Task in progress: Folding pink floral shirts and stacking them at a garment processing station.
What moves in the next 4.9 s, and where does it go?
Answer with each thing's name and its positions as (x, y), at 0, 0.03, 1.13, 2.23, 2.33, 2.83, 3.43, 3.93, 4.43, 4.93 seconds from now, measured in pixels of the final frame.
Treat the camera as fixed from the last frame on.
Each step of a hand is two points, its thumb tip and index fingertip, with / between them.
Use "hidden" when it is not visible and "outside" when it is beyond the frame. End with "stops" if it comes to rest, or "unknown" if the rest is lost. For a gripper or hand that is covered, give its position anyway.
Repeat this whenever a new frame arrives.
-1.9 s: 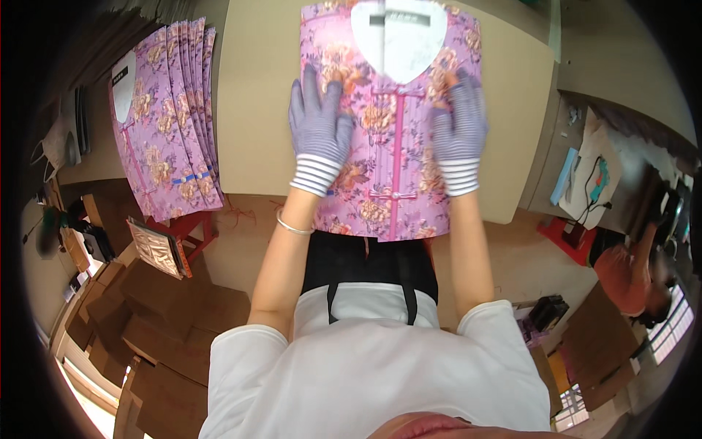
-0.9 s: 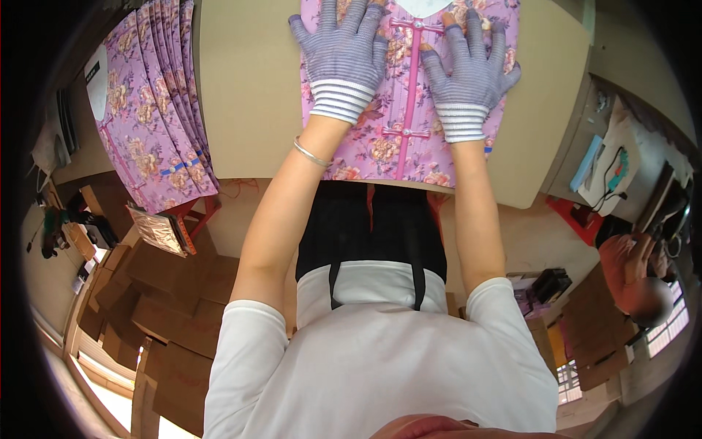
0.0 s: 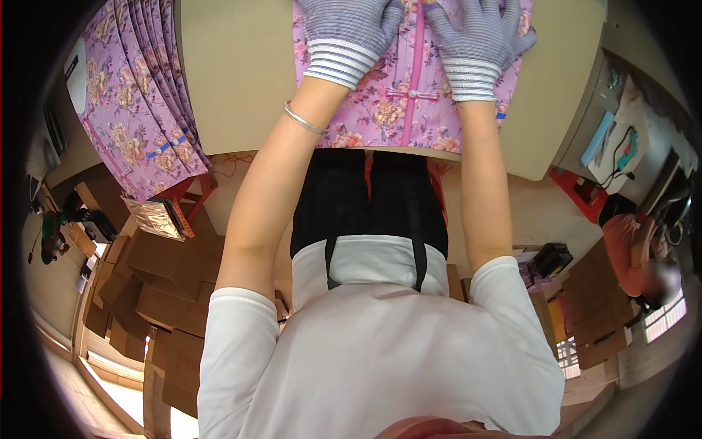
pink floral paper shirt: (411, 46) (412, 46) (413, 20) (412, 27) (420, 23) (414, 19) (417, 25) (133, 126) (121, 91) (108, 102)
pink floral paper shirt: (241, 60) (241, 60) (241, 60) (241, 60) (241, 60) (241, 60) (241, 60) (241, 60) (410, 19) (441, 35)
left hand: (396, 5)/outside (395, 5)/outside (385, 15)/outside (397, 19)/outside (394, 30)/outside unknown
right hand: (435, 10)/outside (435, 10)/outside (433, 91)/(432, 58) (389, 112)/(392, 68) (388, 105)/(393, 59) (387, 108)/(388, 62) (507, 77)/(510, 53) (247, 135)/(243, 84) (570, 104)/(582, 97) (606, 177)/(621, 168)

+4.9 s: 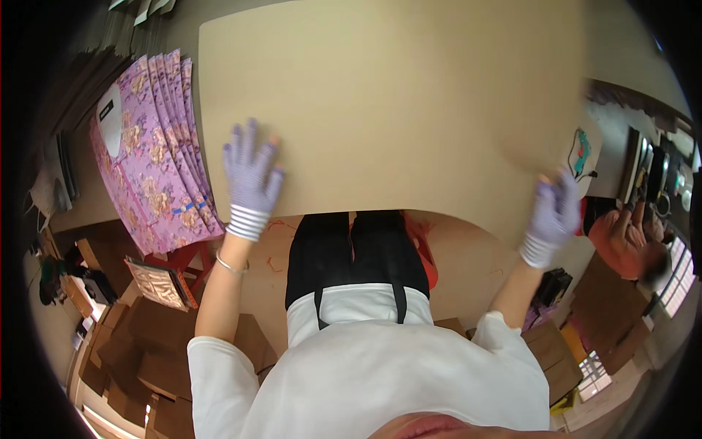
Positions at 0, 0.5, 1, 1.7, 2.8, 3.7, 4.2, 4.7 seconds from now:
pink floral paper shirt: (389, 110) (372, 121) (371, 123) (369, 119) (372, 121) (370, 114) stops
left hand: (272, 164)/(271, 137) (213, 164)/(196, 140) (347, 127)/(329, 94) (309, 119)/(296, 88) (356, 116)/(361, 91) (353, 116)/(354, 90) (347, 123)/(350, 103) (344, 116)/(349, 97)
right hand: (545, 179)/(558, 166) (539, 149)/(550, 124) (392, 118)/(402, 90) (457, 112)/(457, 86) (382, 121)/(398, 96) (381, 121)/(392, 87) (398, 97)/(389, 69) (389, 133)/(385, 99)

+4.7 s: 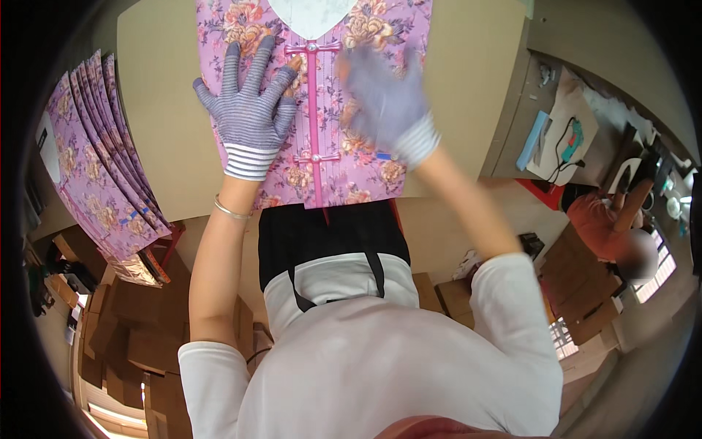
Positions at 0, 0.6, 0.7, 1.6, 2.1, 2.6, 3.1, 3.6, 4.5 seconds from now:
pink floral paper shirt: (314, 88) (329, 74) (327, 78) (319, 81) (103, 156) (83, 169) stops
pink floral paper shirt: (162, 115) (162, 115) (162, 115) (162, 115) (162, 115) (325, 64) (341, 110) (300, 112) (310, 86)
left hand: (286, 93)/(292, 69) (299, 80)/(308, 29) (291, 23)/outside (234, 145)/(215, 125) (80, 232)/(71, 225) (204, 167)/(190, 135) (140, 134)/(121, 123) (185, 197)/(161, 140) (253, 95)/(222, 73)
right hand: (345, 109)/(340, 68) (313, 153)/(316, 111) (312, 153)/(315, 110) (438, 108)/(429, 96) (204, 231)/(190, 211) (495, 118)/(509, 111) (550, 198)/(559, 180) (445, 182)/(479, 119) (366, 79)/(387, 38)

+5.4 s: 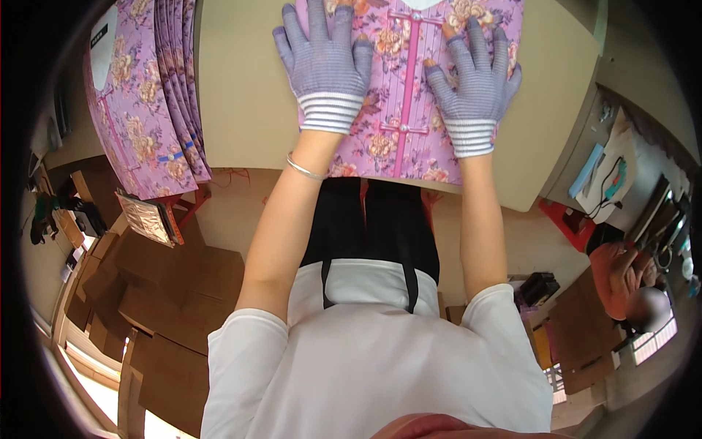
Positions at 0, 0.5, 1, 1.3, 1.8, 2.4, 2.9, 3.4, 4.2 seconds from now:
pink floral paper shirt: (408, 64) (400, 71) (403, 73) (413, 68) (400, 52) (411, 51) (411, 34) (405, 49) (275, 109)
left hand: (364, 42)/(339, 7) (366, 45)/(346, 10) (366, 55)/(351, 18) (404, 73)/(410, 37) (376, 87)/(381, 65) (382, 71)/(391, 47) (379, 7)/outside (361, 101)/(398, 67) (213, 175)/(188, 152)
right hand: (429, 69)/(448, 39) (427, 67)/(448, 32) (429, 68)/(452, 36) (440, 70)/(467, 33) (443, 22)/outside (416, 170)/(410, 135) (394, 134)/(402, 95) (410, 109)/(411, 72) (412, 127)/(418, 104)

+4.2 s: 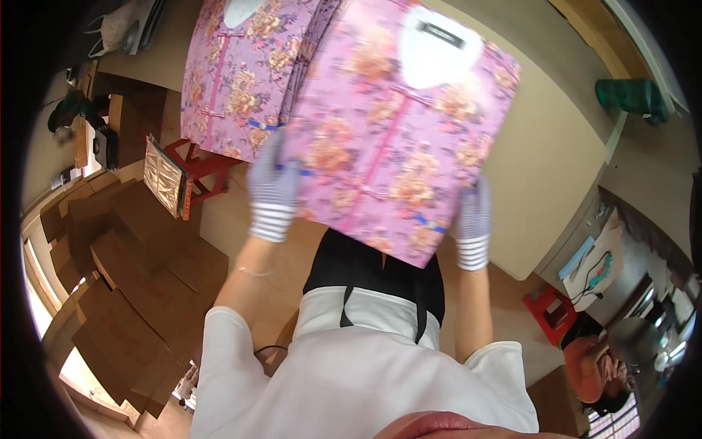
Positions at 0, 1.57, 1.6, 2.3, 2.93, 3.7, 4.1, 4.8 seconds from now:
pink floral paper shirt: (393, 130) (236, 58) stops
pink floral paper shirt: (543, 165) (489, 152) (491, 153) (528, 162) (483, 147) (468, 137) (467, 136) (474, 161)
left hand: (290, 159)/(276, 129) (366, 165)/(383, 136) (365, 164)/(381, 136) (407, 136)/(410, 79) (396, 83)/(393, 64) (450, 111)/(448, 79) (460, 113)/(462, 83) (415, 120)/(401, 76)
right hand: (461, 185)/(470, 170) (570, 229)/(583, 229) (575, 237)/(585, 235) (577, 252)/(594, 208) (510, 158)/(531, 140) (488, 148)/(510, 127) (492, 143)/(509, 125) (478, 209)/(476, 194)

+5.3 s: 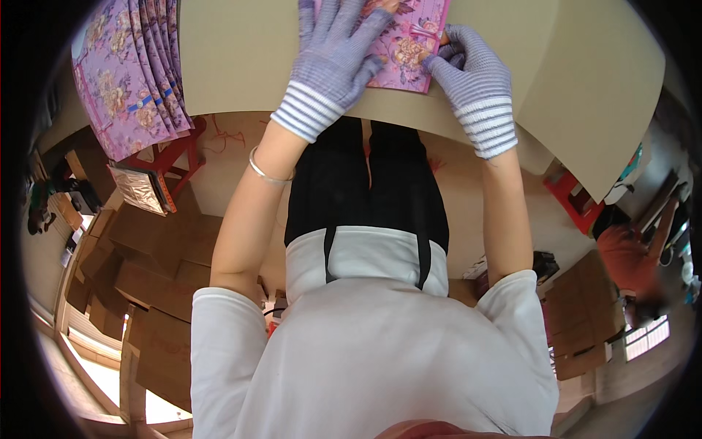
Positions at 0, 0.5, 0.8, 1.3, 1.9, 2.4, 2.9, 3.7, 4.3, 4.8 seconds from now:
pink floral paper shirt: (422, 27) (422, 29) (425, 31) (425, 30) (429, 29) (428, 23) outside outside outside (465, 12)
right hand: (419, 58)/(433, 41) (423, 59)/(442, 53) (424, 62)/(441, 53) (424, 62)/(440, 54) (427, 65)/(442, 57) (423, 69)/(440, 56) (419, 87)/(444, 63) (421, 81)/(443, 56) (433, 128)/(448, 110) (631, 62)/(629, 35)

